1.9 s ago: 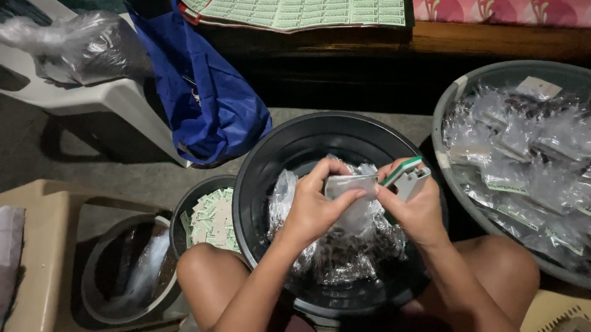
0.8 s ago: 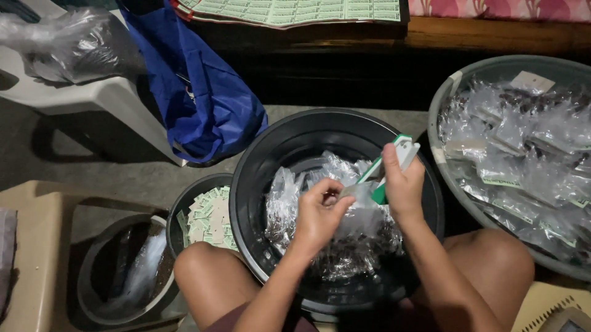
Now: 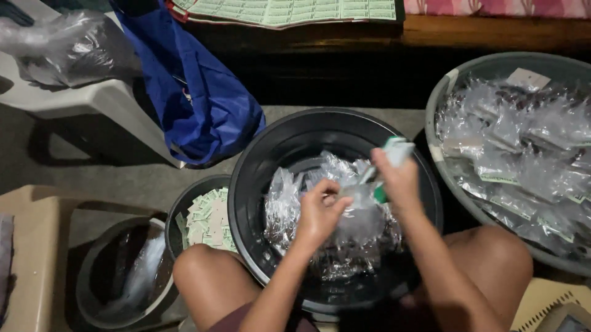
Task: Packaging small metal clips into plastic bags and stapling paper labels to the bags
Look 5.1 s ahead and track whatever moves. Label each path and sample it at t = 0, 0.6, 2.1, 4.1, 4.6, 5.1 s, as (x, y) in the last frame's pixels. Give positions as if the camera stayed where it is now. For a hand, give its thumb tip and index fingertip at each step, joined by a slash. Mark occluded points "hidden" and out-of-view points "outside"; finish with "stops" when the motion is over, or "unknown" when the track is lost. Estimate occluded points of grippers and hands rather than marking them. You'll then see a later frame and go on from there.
green and white stapler: (392, 161) (368, 199) (582, 111) hidden hidden hidden
labeled bunch of clear packets: (358, 214) (353, 214) (503, 166) hidden hidden hidden
left hand: (355, 203)/(344, 191) (350, 206)/(345, 179) (367, 257)/(372, 239) (201, 222)/(194, 225) (203, 213)/(200, 211) (182, 215)/(182, 212)
right hand: (374, 152)/(377, 161) (359, 203)/(364, 193) (566, 142)/(584, 120) unknown

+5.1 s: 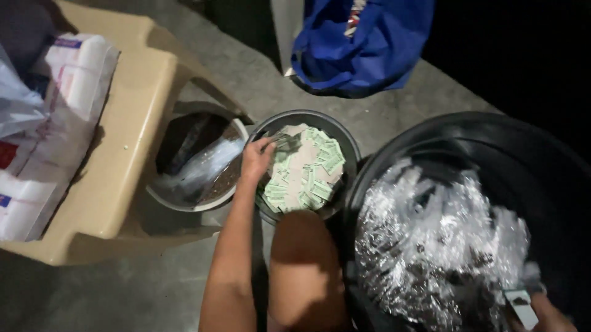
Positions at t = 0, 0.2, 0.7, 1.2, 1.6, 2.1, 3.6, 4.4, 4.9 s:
green and white stapler: hidden (536, 322) (581, 322) outside outside (527, 300) outside outside outside
handful of green paper labels: (284, 145) (275, 137) (282, 108) (441, 292) (420, 280) (442, 312) (432, 314) stops
left hand: (274, 141)/(274, 137) (272, 144)/(270, 149) (286, 130)/(284, 130) (450, 289)/(446, 275) (430, 307)/(435, 288) (509, 311)/(513, 305) outside outside outside

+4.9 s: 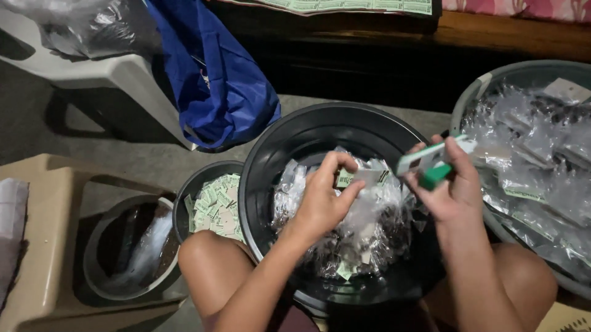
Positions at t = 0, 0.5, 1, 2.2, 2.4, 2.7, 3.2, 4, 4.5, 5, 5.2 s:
green and white stapler: (432, 160) (398, 166) (433, 161) (390, 170) (401, 158) (417, 160) (420, 169) (416, 163) (435, 171) stops
labeled bunch of clear packets: (363, 189) (373, 211) (389, 167) (353, 178) (356, 174) (355, 185) (359, 202) (364, 212) (386, 179) (388, 191) (387, 185)
left hand: (364, 186)/(359, 170) (377, 205)/(371, 194) (343, 148)/(343, 144) (339, 153)/(326, 143) (353, 183)/(337, 169) (364, 176)/(349, 139) (351, 184)/(353, 172) (351, 204)/(350, 195) (300, 164)/(304, 157) (296, 177)/(296, 175) (298, 165)/(296, 169)
right hand: (436, 150)/(433, 143) (388, 154)/(389, 170) (404, 167)/(416, 162) (371, 180)/(380, 170) (375, 167)/(387, 155) (383, 181)/(395, 166) (384, 179)/(400, 166) (389, 169)/(399, 172) (410, 183)/(416, 173) (411, 182)/(424, 179) (408, 182)/(418, 175)

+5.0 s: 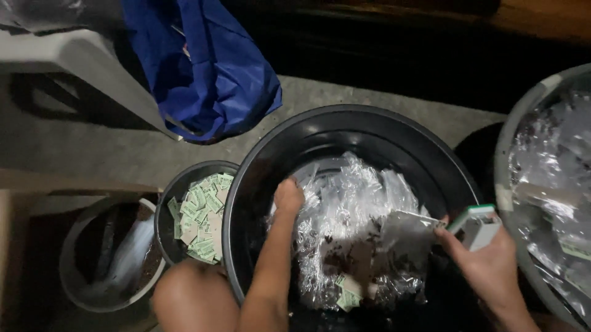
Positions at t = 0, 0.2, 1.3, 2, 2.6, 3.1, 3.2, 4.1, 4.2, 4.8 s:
green and white stapler: (477, 226) (471, 224) (474, 300) (475, 295) (445, 218) (423, 217) (420, 221) (450, 269) (455, 267) (422, 264)
labeled bunch of clear packets: (409, 235) (409, 229) (394, 324) outside (403, 324) (391, 304) (389, 305) (381, 285) (387, 284) (375, 266)
left hand: (296, 186)/(296, 182) (299, 177)/(295, 181) (413, 327)/(423, 322) outside/(411, 329) (407, 302)/(401, 289) (396, 284)/(388, 274) (399, 288)/(391, 278) (373, 268)/(349, 244) (389, 289)/(359, 250) (355, 263)/(357, 241)
right hand: (441, 231)/(458, 226) (438, 230)/(451, 222) (417, 298)/(442, 288) (417, 292)/(445, 282) (425, 203)/(426, 223) (401, 203)/(407, 225) (400, 206)/(406, 226) (403, 274)/(414, 262) (409, 271)/(426, 261) (397, 269)/(414, 261)

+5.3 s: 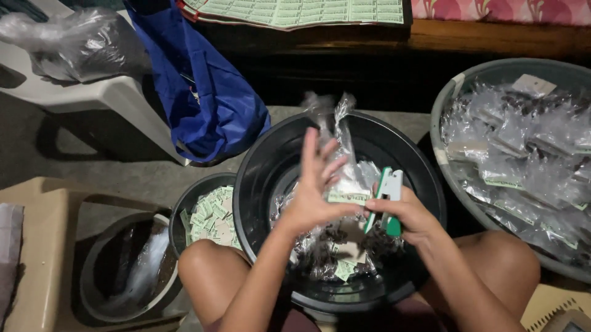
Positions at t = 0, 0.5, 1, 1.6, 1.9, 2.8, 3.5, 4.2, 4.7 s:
green and white stapler: (388, 197) (376, 196) (508, 124) (571, 176) (527, 176) (393, 174) (424, 150) (386, 157) (398, 151)
labeled bunch of clear packets: (344, 175) (360, 227) (450, 176) outside hidden hidden hidden hidden hidden
labeled bunch of clear packets: hidden hidden hidden hidden hidden (361, 182) (389, 159) (341, 158) (350, 163)
left hand: (354, 210)/(312, 130) (373, 224)/(375, 177) (351, 263)/(358, 251) (322, 239)/(323, 234) (324, 222)/(325, 219) (364, 192)/(357, 171) (289, 193)/(288, 190) (316, 129)/(312, 119) (347, 154)/(332, 126)
right hand: (357, 205)/(368, 197) (377, 213)/(381, 195) (489, 153)/(501, 118) (576, 195)/(590, 178) (499, 192)/(506, 175) (379, 184)/(385, 175) (399, 161)/(406, 153) (365, 164)/(378, 155) (369, 159)/(381, 148)

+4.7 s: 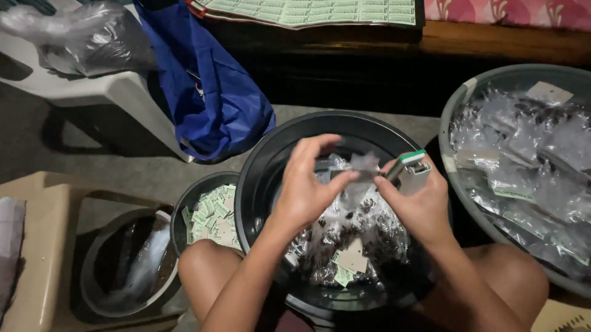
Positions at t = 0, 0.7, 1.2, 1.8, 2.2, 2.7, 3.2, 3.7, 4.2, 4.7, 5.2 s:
green and white stapler: (409, 172) (439, 166) (399, 163) (399, 162) (441, 163) (443, 159) (417, 159) (457, 159) (434, 171) (397, 146) (455, 133)
labeled bunch of clear packets: (358, 183) (360, 199) (362, 201) (358, 181) (394, 179) (398, 172) (365, 163) (384, 166) (373, 181) (368, 204) (344, 182)
left hand: (355, 175)/(340, 144) (366, 197)/(361, 177) (368, 204)/(359, 192) (361, 182)/(348, 164) (338, 205)/(348, 199) (301, 184)/(298, 185) (330, 141)/(325, 140) (376, 160)/(365, 132) (360, 174)/(362, 166) (367, 186)/(367, 185) (339, 167)/(341, 157)
right hand: (377, 178)/(391, 168) (408, 153)/(416, 159) (386, 153)/(390, 163) (376, 170)/(379, 162) (413, 168)/(427, 157) (414, 163)/(425, 157) (381, 158)/(400, 155) (406, 149)/(435, 147) (397, 161)/(420, 159) (384, 133)/(390, 155) (424, 131)/(427, 135)

